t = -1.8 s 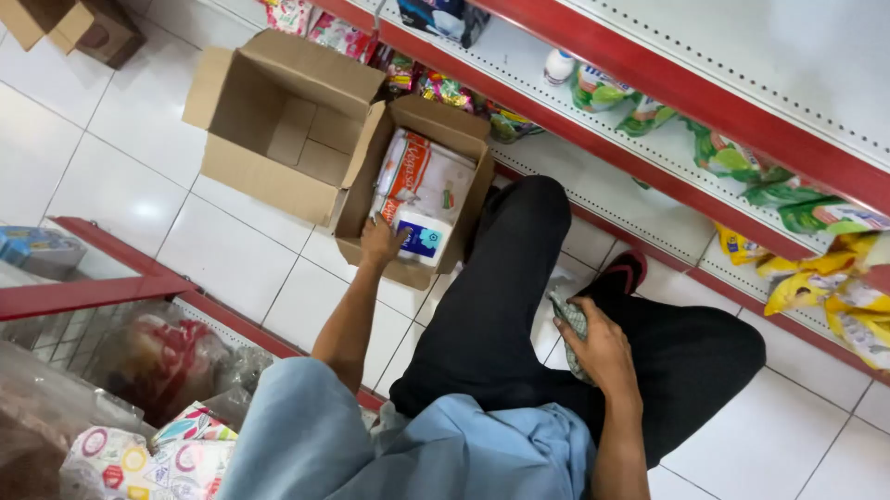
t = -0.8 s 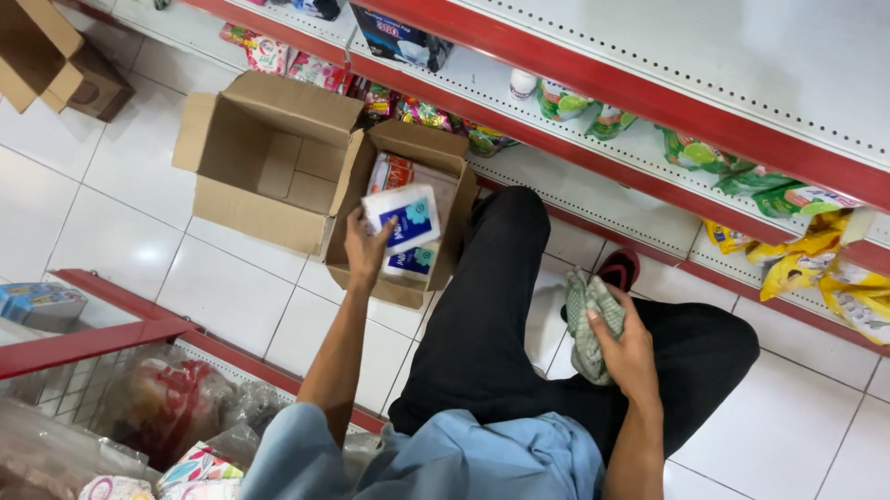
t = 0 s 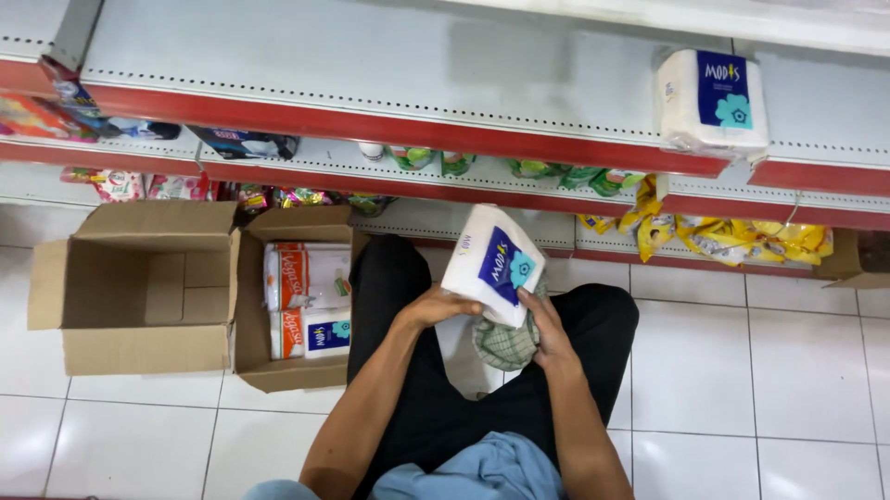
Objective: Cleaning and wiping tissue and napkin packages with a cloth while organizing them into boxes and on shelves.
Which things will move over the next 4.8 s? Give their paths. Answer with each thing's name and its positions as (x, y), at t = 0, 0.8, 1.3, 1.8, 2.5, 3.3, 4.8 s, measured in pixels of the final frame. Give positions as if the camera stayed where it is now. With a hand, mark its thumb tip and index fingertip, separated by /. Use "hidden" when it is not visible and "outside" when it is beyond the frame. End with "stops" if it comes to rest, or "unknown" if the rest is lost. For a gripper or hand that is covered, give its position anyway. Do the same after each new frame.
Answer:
green checked cloth: (506, 340) (481, 294) (593, 279) (498, 246) (446, 281) (483, 267) (557, 272)
white and blue Modis tissue pack: (495, 264) (490, 303) (496, 294) (480, 289) (492, 271) (468, 286) (486, 291)
left hand: (475, 305)/(484, 265) (488, 332)/(493, 275) (467, 276)/(494, 282) (457, 254)/(499, 262) (454, 256)/(492, 262) (442, 250)/(484, 251) (452, 261)/(493, 263)
right hand: (527, 290)/(517, 278) (510, 319)/(487, 283) (606, 278)/(608, 259) (487, 293)/(493, 243) (460, 318)/(463, 272) (467, 322)/(475, 268) (537, 288)/(548, 259)

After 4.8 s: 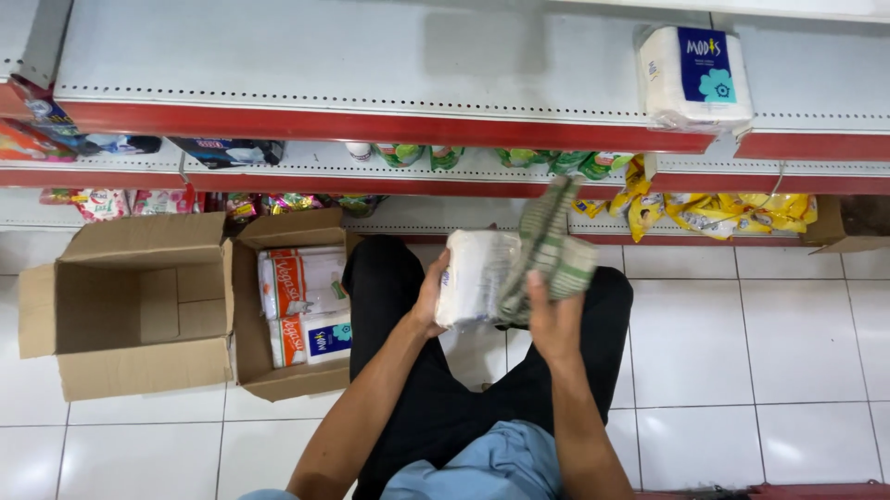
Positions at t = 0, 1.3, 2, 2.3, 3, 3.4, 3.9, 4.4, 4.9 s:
green checked cloth: (551, 254) (503, 239) (438, 308) (493, 293) (511, 318) (564, 307) (525, 314) (570, 324) (554, 322)
white and blue Modis tissue pack: (480, 278) (470, 277) (468, 257) (450, 245) (448, 249) (517, 258) (533, 239) (630, 169) (717, 65)
left hand: (444, 250)/(485, 249) (456, 245)/(491, 249) (424, 232)/(470, 232) (404, 227)/(455, 217) (402, 232)/(452, 219) (457, 256)/(455, 229) (509, 252)/(505, 236) (596, 159)/(586, 147) (693, 37)/(652, 35)
right hand: (532, 271)/(540, 242) (502, 282)/(506, 238) (474, 319)/(443, 307) (521, 313)/(496, 287) (517, 309)/(502, 305) (533, 291)/(553, 273) (518, 339)/(526, 310) (566, 320)/(564, 312) (551, 323)/(551, 317)

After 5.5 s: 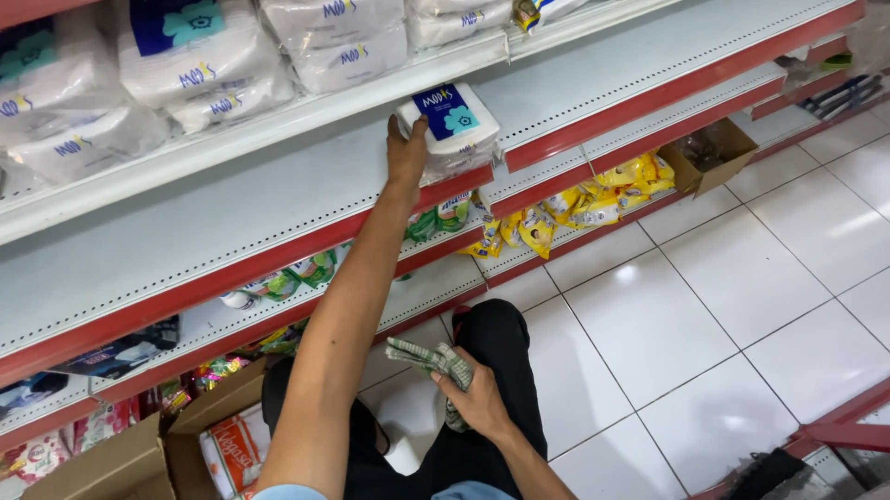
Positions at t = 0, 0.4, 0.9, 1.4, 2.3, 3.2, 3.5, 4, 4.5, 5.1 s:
green checked cloth: (438, 372) (436, 371) (430, 375) (398, 386) (400, 382) (397, 346) (431, 335) (417, 375) (395, 443) (310, 377)
white and blue Modis tissue pack: (448, 119) (447, 118) (426, 117) stops
white and blue Modis tissue pack: (275, 487) (275, 487) (275, 487) (275, 487) (272, 473) (215, 390) (344, 342) (327, 379) (295, 367) (306, 391)
left hand: (423, 119)/(390, 119) (418, 115)/(386, 116) (274, 308)/(275, 290) (270, 473)/(252, 479) (311, 474)/(277, 473) (279, 404)/(263, 389) (344, 367)/(354, 337) (335, 382)/(324, 340) (313, 369)/(342, 350) (325, 366)/(364, 348)
right hand: (433, 373)/(437, 361) (432, 374)/(436, 366) (423, 378)/(426, 368) (390, 392)/(396, 382) (393, 389)/(401, 377) (402, 338)/(397, 335) (411, 323)/(415, 308) (399, 355)/(388, 358) (391, 442)/(389, 422) (318, 433)/(307, 380)

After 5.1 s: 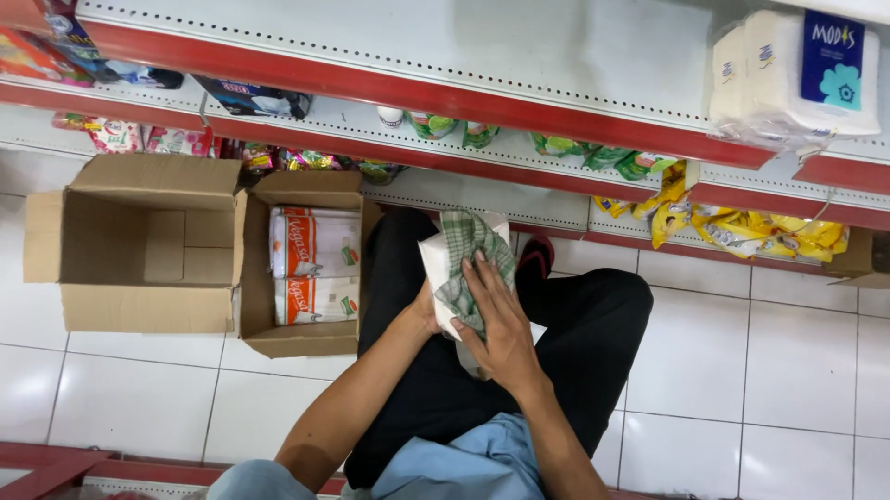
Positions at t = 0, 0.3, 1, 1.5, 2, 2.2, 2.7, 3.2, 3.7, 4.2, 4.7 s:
green checked cloth: (470, 264) (533, 244) (517, 244) (539, 227) (577, 279) (538, 268) (558, 277) (544, 318) (519, 298) (474, 262) (522, 239)
white and blue Modis tissue pack: (459, 275) (490, 265) (477, 264) (484, 268) (499, 298) (486, 313) (486, 279) (504, 263) (486, 256) (497, 263) (486, 278)
left hand: (451, 243)/(492, 249) (446, 232)/(507, 245) (467, 237)/(506, 246) (455, 235)/(501, 245) (482, 298)/(505, 266) (483, 302)/(497, 280) (442, 245)/(484, 249) (458, 234)/(481, 229) (448, 228)/(496, 226) (452, 238)/(486, 240) (475, 247)/(511, 255)
right hand: (450, 320)/(467, 266) (516, 271)/(531, 240) (503, 280)/(518, 242) (522, 261)/(549, 221) (576, 299)/(577, 266) (554, 311)/(546, 270) (533, 289)/(524, 284) (531, 297)/(532, 280) (508, 317)/(517, 288) (474, 312)/(488, 258) (515, 296)/(524, 239)

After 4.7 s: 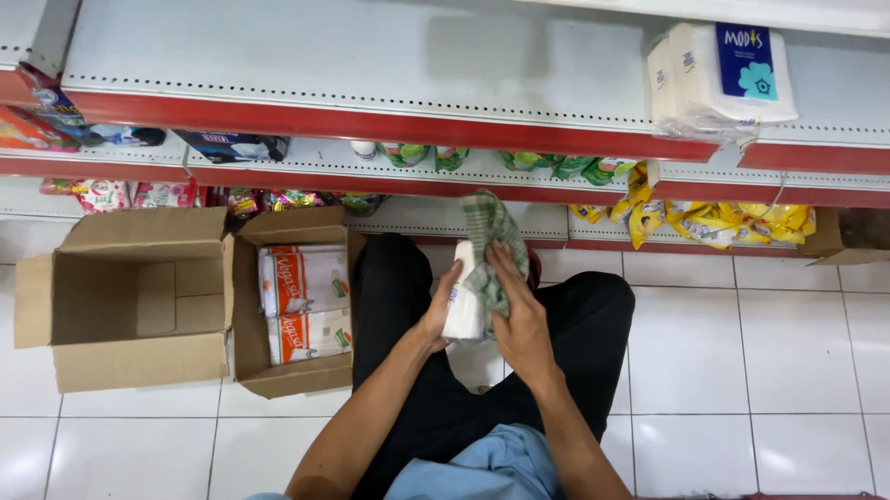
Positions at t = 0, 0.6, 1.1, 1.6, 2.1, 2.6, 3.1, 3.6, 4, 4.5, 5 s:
green checked cloth: (494, 250) (509, 286) (526, 254) (520, 326) (443, 305) (520, 295) (546, 298) (549, 295) (536, 300) (522, 310) (516, 312)
white and blue Modis tissue pack: (467, 292) (459, 276) (477, 309) (450, 273) (442, 250) (486, 280) (497, 267) (512, 177) (582, 84) (592, 73) (598, 67)
left hand: (453, 262)/(490, 267) (415, 256)/(466, 250) (441, 289)/(479, 279) (399, 243)/(457, 234) (392, 242)/(449, 229) (477, 267)/(461, 234) (471, 259)/(473, 256) (487, 182)/(485, 171) (567, 83)/(544, 75) (601, 120)/(559, 53) (599, 124)/(563, 43)
right hand: (494, 305)/(495, 250) (507, 316)/(509, 275) (547, 292)/(533, 249) (513, 314)/(506, 295) (478, 327)/(447, 306) (523, 290)/(516, 280) (537, 283)/(529, 267) (570, 283)/(552, 271) (549, 285)/(534, 275) (519, 297)/(516, 289) (509, 302)/(511, 299)

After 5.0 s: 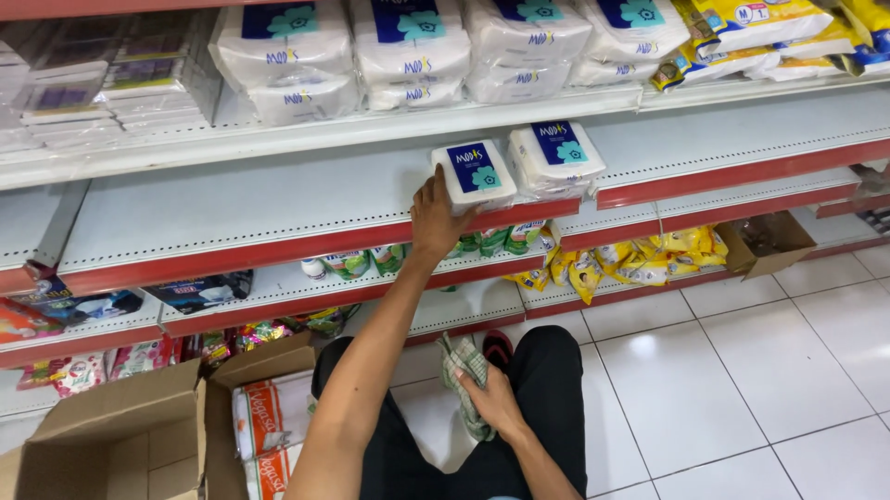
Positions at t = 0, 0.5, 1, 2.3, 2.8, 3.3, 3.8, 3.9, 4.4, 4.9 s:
green checked cloth: (467, 379) (462, 382) (456, 378) (449, 370) (420, 392) (416, 397) (414, 396) (413, 397) (426, 380) (444, 376)
white and orange Vegasa napkin pack: (274, 472) (274, 472) (274, 472) (274, 472) (274, 472) (274, 472) (237, 401) (244, 403) (223, 366) (386, 311)
left hand: (481, 211)/(436, 165) (482, 211)/(441, 164) (483, 213)/(433, 160) (459, 220)/(418, 174) (284, 364)/(258, 361) (267, 447)/(223, 456) (266, 414)/(244, 423) (269, 417)/(263, 421) (227, 423)/(242, 411) (395, 375)/(391, 359)
right hand: (457, 370)/(462, 369) (452, 371)/(457, 369) (444, 368)/(448, 362) (437, 367)/(450, 351) (408, 390)/(411, 377) (406, 397)/(411, 389) (400, 394)/(407, 391) (400, 395)/(407, 387) (423, 371)/(425, 357) (432, 336)/(430, 320)

